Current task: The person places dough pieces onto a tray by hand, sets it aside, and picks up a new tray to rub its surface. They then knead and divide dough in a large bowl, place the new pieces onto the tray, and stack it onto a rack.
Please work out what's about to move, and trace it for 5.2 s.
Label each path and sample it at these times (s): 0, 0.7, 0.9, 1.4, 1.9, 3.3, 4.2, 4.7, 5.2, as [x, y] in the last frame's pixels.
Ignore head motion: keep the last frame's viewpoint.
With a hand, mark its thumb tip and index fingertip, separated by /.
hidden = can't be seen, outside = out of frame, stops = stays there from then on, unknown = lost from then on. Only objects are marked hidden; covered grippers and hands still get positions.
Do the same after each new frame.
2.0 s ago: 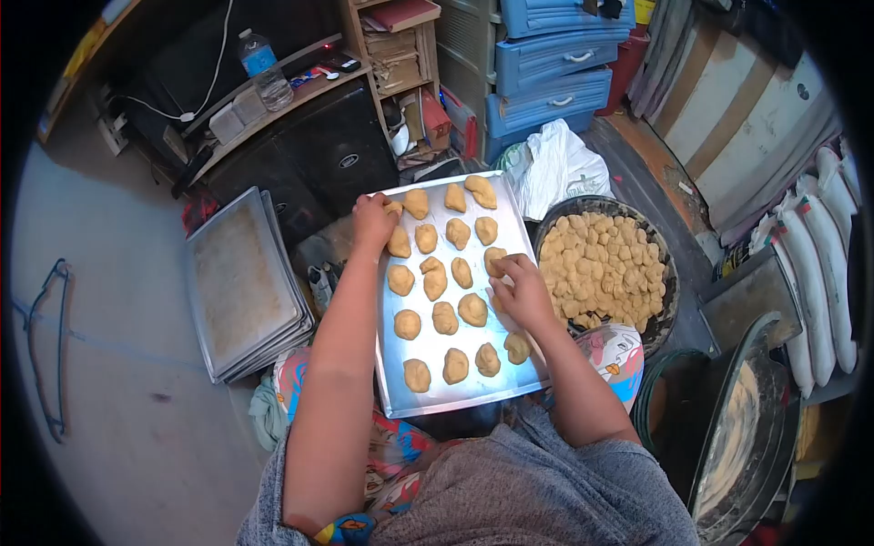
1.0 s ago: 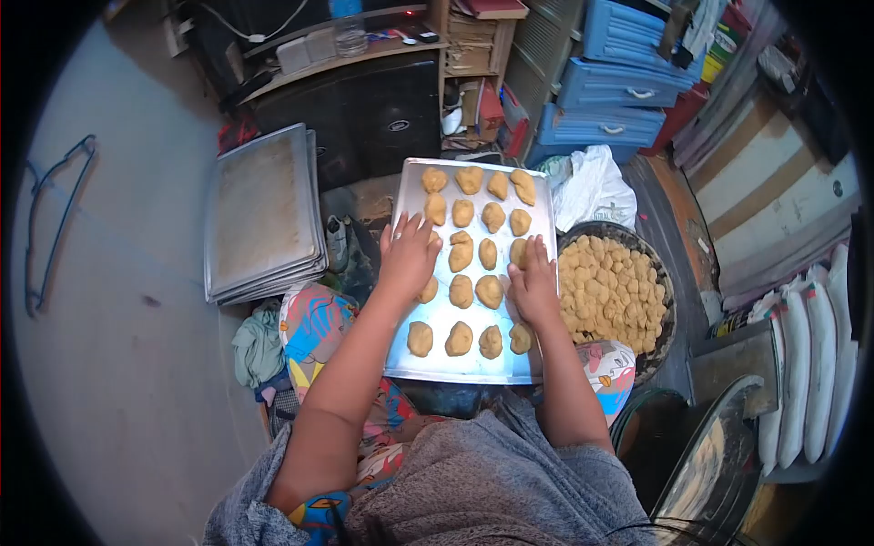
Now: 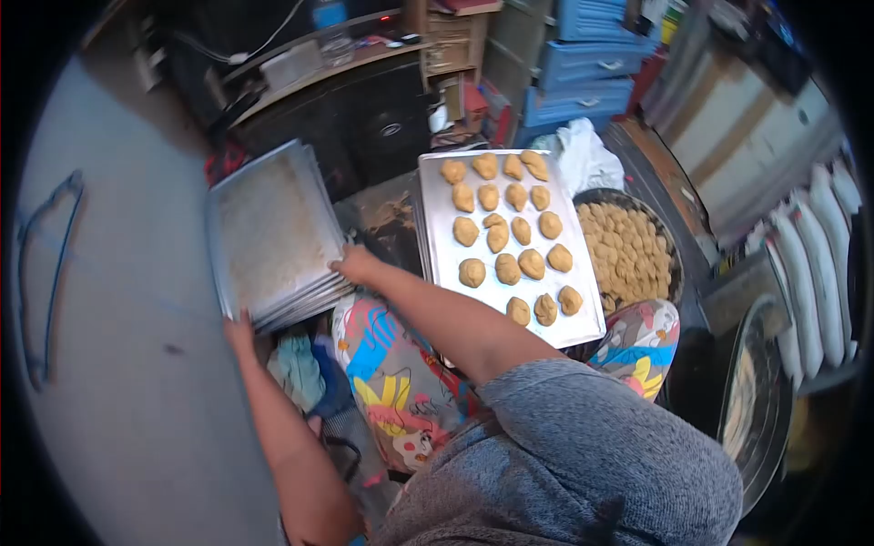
metal baking tray: [273, 232] [274, 239] [288, 238] [484, 216] [509, 249] [527, 191] stops
left hand: [243, 306]/[228, 310] [235, 327]/[228, 331] [229, 320]/[245, 321] [403, 284]/[399, 289] [442, 301]/[430, 310] [586, 197]/[566, 169] [607, 238]/[599, 215] [617, 240]/[611, 215] [617, 273]/[608, 264]
right hand: [325, 266]/[343, 251] [331, 262]/[336, 259] [347, 241]/[343, 246] [590, 268]/[599, 236] [592, 306]/[601, 277] [636, 203]/[644, 185] [633, 247]/[636, 236] [630, 235]/[641, 229] [624, 253]/[626, 245]

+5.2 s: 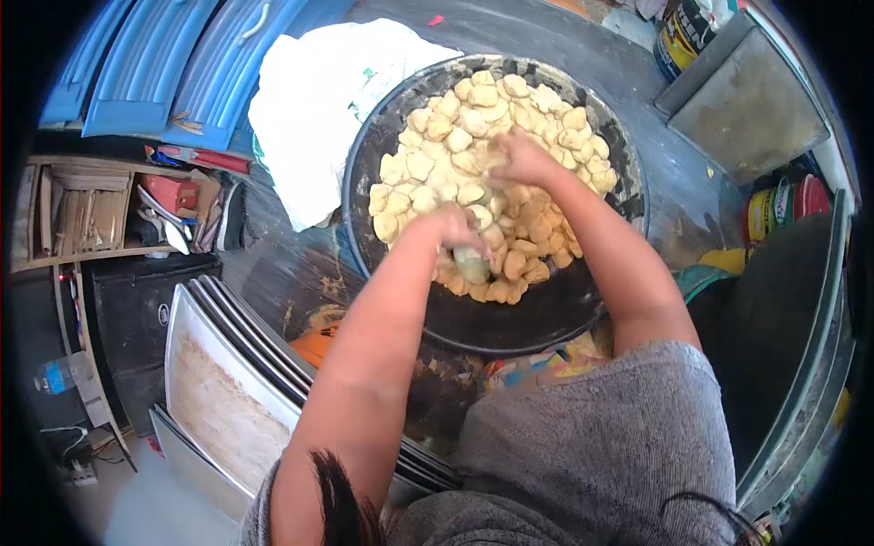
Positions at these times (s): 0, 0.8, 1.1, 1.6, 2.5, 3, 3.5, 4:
handful of dough pieces: hidden hidden hidden [501, 278] [483, 194] [252, 446] [292, 455] [294, 457]
left hand: [486, 257]/[472, 227] [488, 225]/[457, 200] [496, 269]/[473, 221] [485, 316]/[485, 253] [460, 231]/[447, 187] [246, 535]/[213, 495] [304, 512]/[246, 496] [316, 529]/[262, 520]
right hand: [486, 185]/[488, 153] [495, 253]/[494, 238] [501, 268]/[512, 224] [514, 307]/[517, 239] [483, 249]/[471, 199] outside/[206, 507] [334, 539]/[273, 541] outside

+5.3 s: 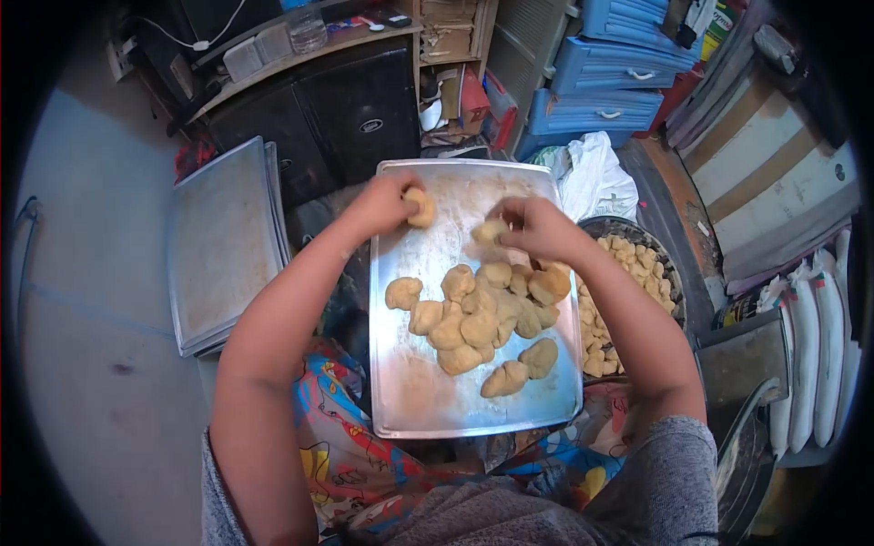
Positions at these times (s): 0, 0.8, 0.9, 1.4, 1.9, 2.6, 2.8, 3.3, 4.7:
dough piece: [419, 207] [417, 178] stops
dough piece: [489, 231] [451, 179] stops
dough piece: hidden [475, 180] [472, 181] [482, 182] [493, 183] stops
left hand: [420, 212]/[421, 191] [418, 190]/[416, 165] [436, 191]/[438, 167] [493, 192]/[496, 183] [443, 216]/[435, 199] [416, 230]/[412, 210] [401, 202]/[395, 181] [413, 198]/[407, 181] [503, 235]/[505, 215]
right hand: [500, 243]/[494, 223] [480, 171]/[477, 162] [478, 176]/[473, 171] [527, 197]/[520, 179] [524, 202]/[526, 172] [452, 228]/[456, 216] [476, 265]/[472, 244] [500, 219]/[506, 202] [535, 229]/[534, 217]

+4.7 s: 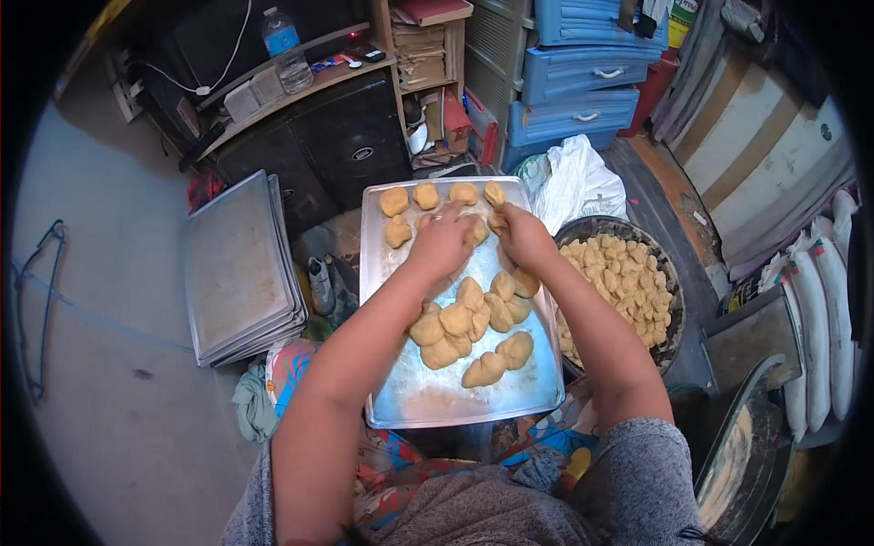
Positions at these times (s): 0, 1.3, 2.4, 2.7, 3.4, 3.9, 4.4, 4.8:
left hand: [471, 238]/[471, 220] [432, 287]/[438, 267] [400, 261]/[391, 239] [398, 230]/[390, 217] [455, 240]/[456, 223] [461, 240]/[459, 224] [440, 247]/[432, 227] [402, 301]/[390, 283]
right hand: [502, 231]/[501, 220] [492, 263]/[495, 243] [512, 264]/[521, 239] [476, 247]/[466, 228] [468, 241]/[469, 231] [498, 232]/[497, 215] [504, 242]/[518, 227] [495, 267]/[509, 257]

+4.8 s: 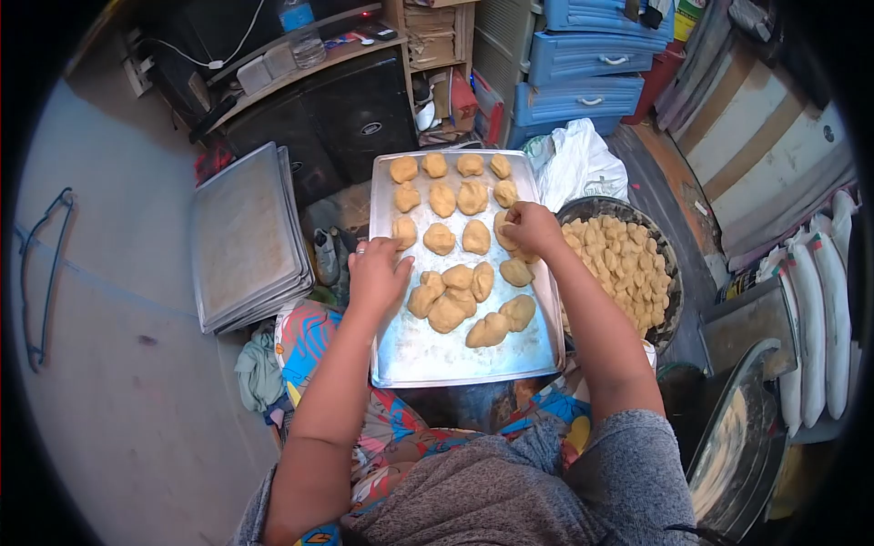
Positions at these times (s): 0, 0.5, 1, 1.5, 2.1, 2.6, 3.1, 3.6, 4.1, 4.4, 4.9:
dough piece: hidden [416, 309] [408, 275] stops
dough piece: hidden hidden hidden [498, 273] [510, 273] [514, 275] stops
left hand: [410, 261]/[399, 243] [420, 319]/[418, 307] [404, 284]/[407, 266] [451, 289]/[450, 283] [477, 293]/[479, 273] [443, 333]/[442, 313] [468, 326]/[469, 307] [414, 343]/[410, 321] [444, 369]/[439, 349] [447, 381]/[429, 372] [505, 362]/[499, 356]
right hand: [500, 233]/[514, 225] [530, 273]/[537, 257] [443, 286]/[451, 265] [498, 273]/[503, 253] [517, 280]/[513, 258] [521, 282]/[509, 263] [509, 328]/[523, 305] [524, 318]/[533, 303] [521, 333]/[532, 313] [518, 380]/[524, 366] [489, 385]/[496, 342]

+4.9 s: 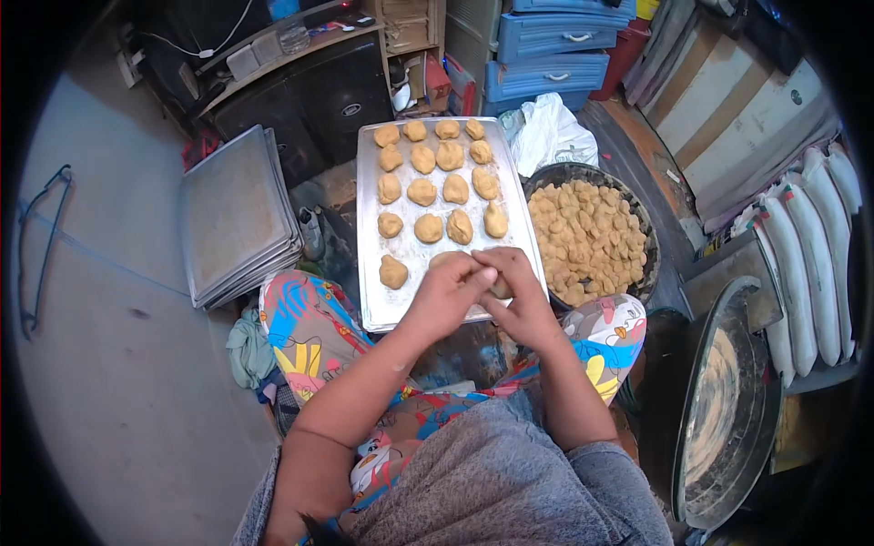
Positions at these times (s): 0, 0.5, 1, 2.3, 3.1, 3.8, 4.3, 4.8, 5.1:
left hand: [489, 277]/[483, 276] [443, 277]/[438, 269] [406, 283]/[408, 266] [425, 265]/[418, 239] [398, 191]/[396, 178] [427, 197]/[431, 181] [439, 169]/[439, 154] [394, 146]/[388, 130] [397, 158]/[393, 151]
right hand: [477, 301]/[480, 256] [469, 297]/[468, 279] [464, 287]/[463, 268] [468, 288]/[467, 260] [463, 287]/[467, 255] [463, 290]/[465, 255] stops

